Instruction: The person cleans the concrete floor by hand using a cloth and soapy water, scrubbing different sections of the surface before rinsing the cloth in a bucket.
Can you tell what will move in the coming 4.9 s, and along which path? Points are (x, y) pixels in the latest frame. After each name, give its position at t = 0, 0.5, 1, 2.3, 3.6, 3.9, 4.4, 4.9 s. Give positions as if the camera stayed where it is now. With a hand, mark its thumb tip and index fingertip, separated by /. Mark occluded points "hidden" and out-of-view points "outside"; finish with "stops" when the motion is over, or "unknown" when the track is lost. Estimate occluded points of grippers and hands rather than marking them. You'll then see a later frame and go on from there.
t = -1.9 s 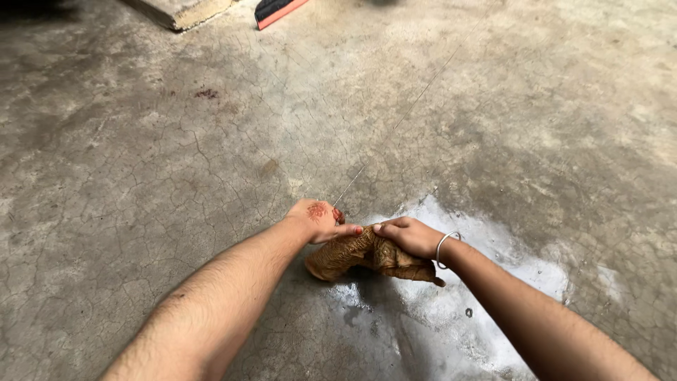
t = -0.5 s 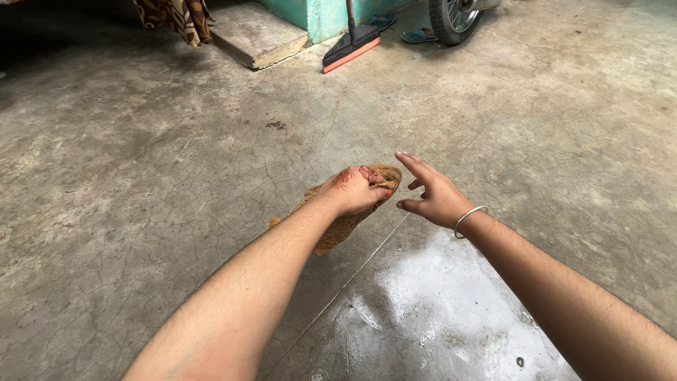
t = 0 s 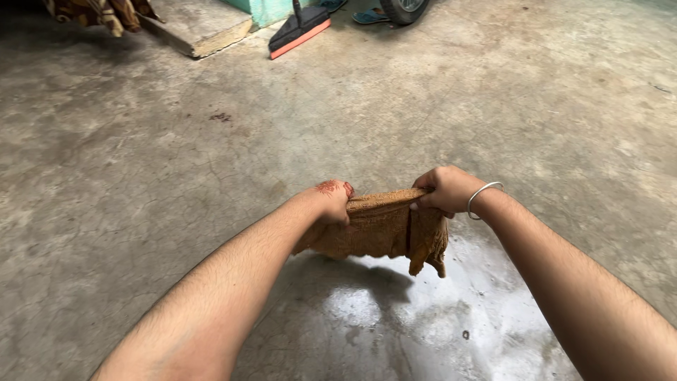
orange-brown cleaning cloth: (379, 226) (476, 217) (507, 180) (376, 145) (607, 222) (570, 218) (467, 165) (454, 185)
left hand: (347, 229)/(348, 211) (434, 197)/(436, 184) (471, 163)/(477, 159) (369, 156)/(357, 139) (599, 225)/(601, 209) (557, 217)/(566, 205) (456, 168)/(463, 153) (445, 192)/(444, 170)
right hand: (413, 208)/(415, 202) (526, 203)/(525, 197) (562, 168)/(559, 161) (382, 149)/(378, 141) (601, 237)/(614, 232) (554, 229)/(572, 226) (457, 174)/(469, 167) (455, 200)/(460, 188)

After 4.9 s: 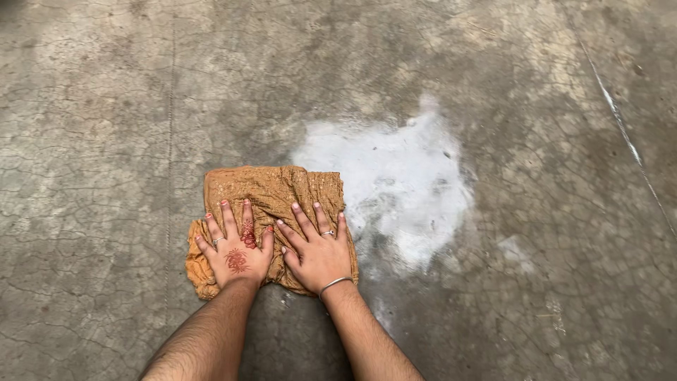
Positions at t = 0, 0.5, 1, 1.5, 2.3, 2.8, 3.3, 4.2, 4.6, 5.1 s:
orange-brown cleaning cloth: (273, 220) (492, 261) outside (506, 340) (339, 301) outside outside hidden hidden outside
left hand: (271, 233)/(247, 202) (486, 274)/(470, 236) outside (490, 338)/(503, 305) (325, 286)/(309, 258) outside outside unknown
right hand: (287, 252)/(283, 224) (505, 295)/(507, 264) outside (481, 364)/(506, 341) (350, 294)/(343, 271) outside outside unknown

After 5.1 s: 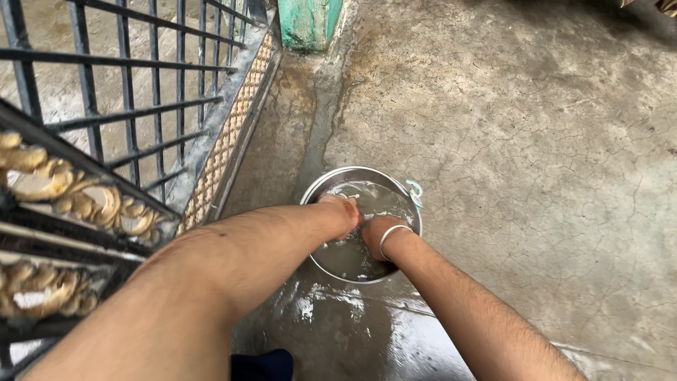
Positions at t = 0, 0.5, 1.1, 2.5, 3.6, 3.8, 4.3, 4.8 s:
orange-brown cleaning cloth: (361, 225) (369, 190) (360, 157) (347, 167) (347, 166) (343, 157) (345, 170) (343, 170)
left hand: (338, 232)/(342, 214) (350, 188)/(354, 183) (336, 157)/(336, 153) (328, 173)/(328, 173) (327, 173)/(327, 172) (328, 177)/(327, 173) (329, 161)/(330, 165) (331, 176)/(328, 169)
right hand: (381, 254)/(377, 243) (385, 204)/(381, 201) (381, 155)/(377, 142) (363, 167)/(362, 166) (364, 170)/(362, 168) (360, 167)/(359, 153) (356, 170)/(355, 175) (357, 180)/(358, 180)

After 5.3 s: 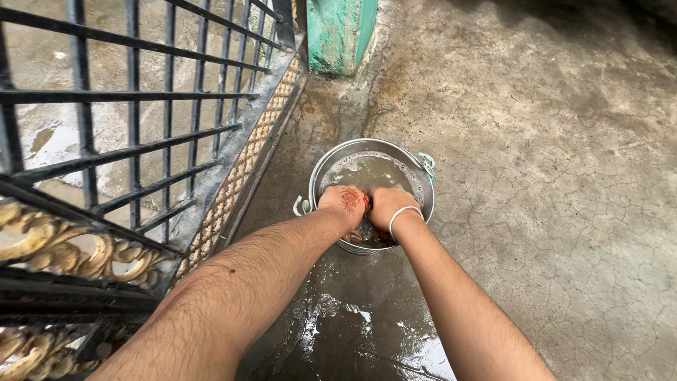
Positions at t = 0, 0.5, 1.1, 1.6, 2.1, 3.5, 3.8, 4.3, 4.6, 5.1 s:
orange-brown cleaning cloth: (368, 220) (360, 205) (390, 164) (398, 175) (404, 176) (395, 160) (408, 156) (402, 191) (383, 179) (379, 174)
left hand: (352, 212)/(350, 206) (373, 159)/(359, 170) (383, 192)/(375, 141) (392, 179)/(388, 147) (379, 191)/(371, 141) (407, 158)/(384, 136) (420, 155)/(403, 135) (414, 223)/(430, 186) (410, 251)/(428, 231) (406, 244)/(414, 230)
right hand: (375, 211)/(375, 205) (361, 209)/(364, 146) (425, 142)/(405, 120) (426, 163)/(367, 156) (439, 160)/(388, 150) (434, 137)/(367, 134) (406, 138)/(367, 137) (401, 143)/(374, 134) (359, 161)/(331, 163) (372, 171)/(362, 173)

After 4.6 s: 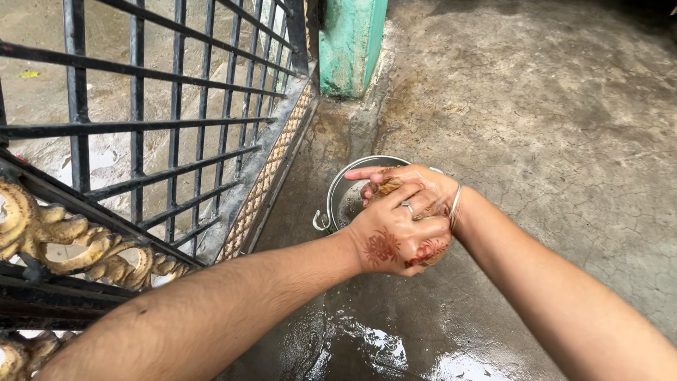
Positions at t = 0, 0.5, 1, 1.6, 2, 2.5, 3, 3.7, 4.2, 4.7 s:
orange-brown cleaning cloth: (396, 193) (390, 189) (445, 159) (520, 122) (512, 93) hidden hidden hidden hidden hidden
left hand: (424, 260)/(441, 241) (420, 254)/(427, 240) (503, 219)/(452, 84) outside outside unknown
right hand: (373, 177)/(345, 179) (382, 187)/(373, 189) (415, 111)/(410, 127) (418, 147)/(413, 174) (421, 125)/(420, 153) unknown

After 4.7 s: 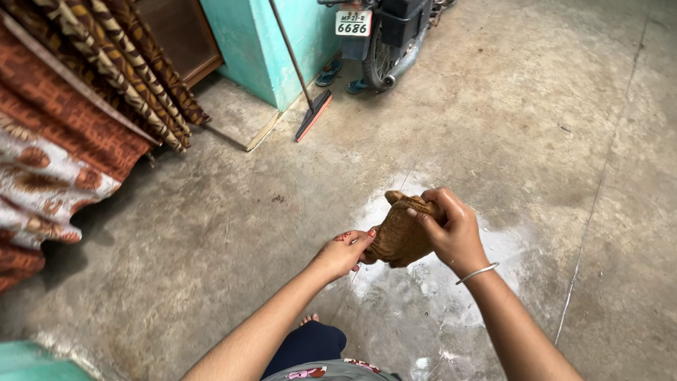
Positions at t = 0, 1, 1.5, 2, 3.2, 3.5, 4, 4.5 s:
orange-brown cleaning cloth: (403, 232) (472, 87) (513, 24) outside outside outside outside outside
left hand: (372, 234)/(368, 235) (468, 80)/(461, 85) (491, 31)/(478, 32) outside outside outside outside outside
right hand: (413, 213)/(421, 204) (516, 80)/(516, 75) (543, 22)/(543, 17) outside outside outside outside outside

